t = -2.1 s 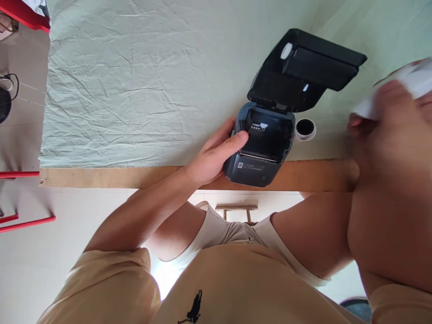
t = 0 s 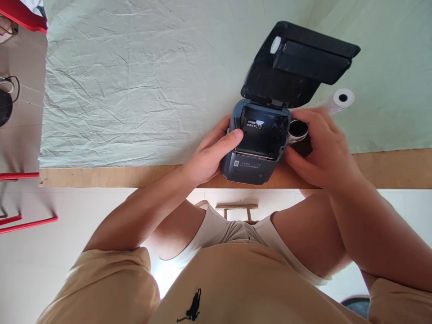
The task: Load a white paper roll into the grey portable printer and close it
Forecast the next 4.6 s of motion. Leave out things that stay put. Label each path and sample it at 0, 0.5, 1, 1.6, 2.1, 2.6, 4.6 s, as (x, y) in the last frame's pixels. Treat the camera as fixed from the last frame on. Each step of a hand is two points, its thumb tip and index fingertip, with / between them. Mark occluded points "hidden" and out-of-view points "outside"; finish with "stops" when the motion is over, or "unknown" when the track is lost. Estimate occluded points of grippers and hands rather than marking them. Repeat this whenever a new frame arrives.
thin white paper roll with wide core: (297, 133) (297, 133) (279, 135) (257, 143) (259, 144) (253, 162) (258, 140)
left hand: (249, 132)/(252, 132) (247, 129)/(253, 130) (244, 119)/(252, 128) (241, 129)/(249, 116) (254, 161)/(248, 104) (242, 151)/(245, 107) (245, 119)/(250, 133)
right hand: (283, 146)/(276, 122) (282, 144)/(276, 112) (271, 145)/(270, 133) (254, 149)/(252, 158) (291, 137)/(338, 54) (270, 147)/(270, 106) (285, 142)/(277, 123)

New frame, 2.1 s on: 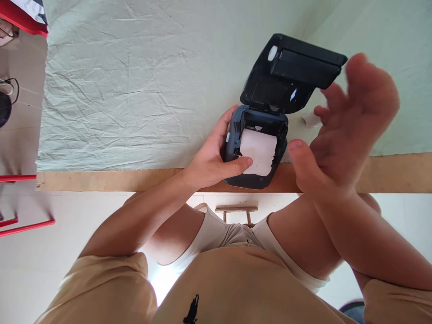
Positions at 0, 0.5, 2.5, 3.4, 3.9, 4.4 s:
thin white paper roll with wide core: (258, 149) (253, 168) (258, 145) (355, 106) (390, 91) hidden
thick white paper roll with narrow core: (313, 119) (313, 119) (313, 119) (313, 119) (313, 119) (331, 108)
left hand: (253, 166)/(247, 108) (242, 156)/(244, 111) (244, 124)/(249, 137) (242, 122)/(251, 140) (243, 122)/(252, 139) (245, 125)/(251, 140)
right hand: (290, 142)/(336, 61) (270, 152)/(269, 111) (285, 147)/(276, 128) unknown

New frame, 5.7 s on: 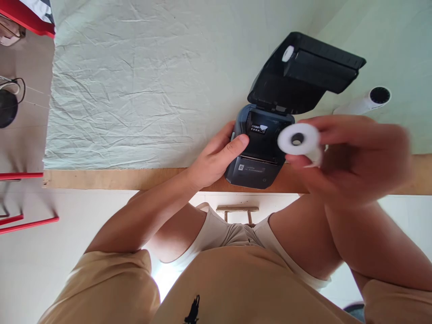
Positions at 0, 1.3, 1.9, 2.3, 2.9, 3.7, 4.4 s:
thick white paper roll with narrow core: (301, 144) (260, 153) (255, 172) (256, 170) (251, 167) (265, 149) hidden
left hand: (253, 134)/(257, 134) (259, 166)/(249, 110) (254, 152)/(254, 127) (243, 122)/(250, 130) (243, 114)/(251, 130) (262, 130)/(256, 136) (260, 126)/(258, 133)
right hand: (273, 152)/(290, 144) (327, 146)/(327, 92) (261, 161)/(266, 114) (270, 155)/(280, 105) (254, 167)/(280, 110) (284, 132)/(270, 138) unknown

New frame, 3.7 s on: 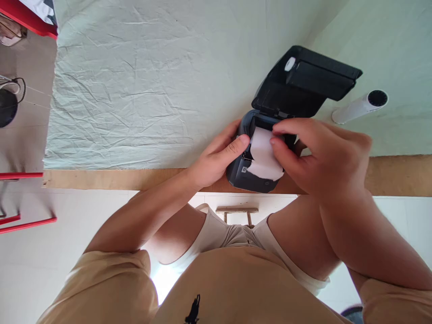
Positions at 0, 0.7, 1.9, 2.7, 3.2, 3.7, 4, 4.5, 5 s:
thin white paper roll with wide core: (360, 107) (360, 107) (343, 111) (330, 112) (377, 105) (280, 138) (272, 137) (265, 140) (261, 151)
thick white paper roll with narrow core: (265, 150) hidden (305, 123) stops
left hand: (263, 131)/(256, 137) (261, 127)/(258, 134) (257, 130)/(257, 136) (257, 130)/(256, 136) (256, 129)/(258, 133) (256, 130)/(256, 135) (252, 127)/(256, 137) (252, 126)/(258, 134) (255, 138)/(258, 128)

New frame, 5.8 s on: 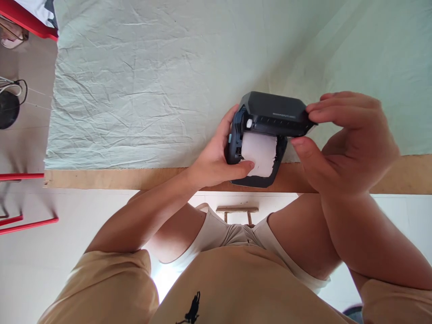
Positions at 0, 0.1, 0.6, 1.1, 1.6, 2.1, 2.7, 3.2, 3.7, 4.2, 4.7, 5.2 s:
grey portable printer: (261, 140) (261, 140) (259, 149) (259, 148) (256, 144) (261, 139) (259, 139) stops
thin white paper roll with wide core: (259, 153) (258, 154) (254, 175) (255, 174) (252, 167) (255, 155) (261, 145) (275, 144) (395, 94) (360, 100) stops
left hand: (260, 169)/(250, 112) (258, 166)/(250, 111) (253, 160)/(249, 116) (249, 146)/(255, 126) (236, 113)/(246, 138) (244, 126)/(251, 133) (247, 130)/(247, 139) (255, 127)/(246, 140) (253, 127)/(248, 138) (249, 128)/(247, 139) (251, 126)/(246, 140) (247, 130)/(247, 141)
right hand: (291, 133)/(292, 114) (284, 135)/(279, 127) (276, 156)/(281, 129) (261, 154)/(276, 123) (260, 156)/(273, 122) (286, 151)/(285, 140) (286, 129)/(269, 138) (284, 144)/(281, 122) (329, 105)/(352, 91) (298, 138)/(310, 96) (291, 140)/(285, 118) (285, 136)/(304, 108)

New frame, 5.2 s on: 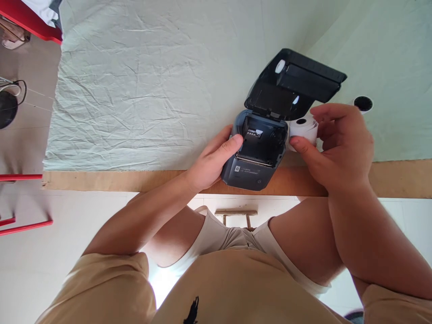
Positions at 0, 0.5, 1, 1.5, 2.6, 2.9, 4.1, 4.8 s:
thick white paper roll with narrow core: (302, 130) (290, 145) (264, 143) (253, 146) (253, 172) (253, 173) (254, 173) (256, 171)
left hand: (248, 134)/(247, 145) (252, 131)/(249, 144) (252, 134)/(250, 143) (246, 155)/(250, 123) (238, 161)/(246, 119) (242, 159)/(250, 128) (243, 157)/(254, 128) (244, 142)/(250, 130)
right hand: (284, 140)/(302, 114) (269, 147)/(278, 138) (261, 138)/(256, 147) (246, 164)/(248, 163) (262, 160)/(265, 116) (257, 162)/(264, 117) (259, 162)/(265, 119) (260, 159)/(262, 121)

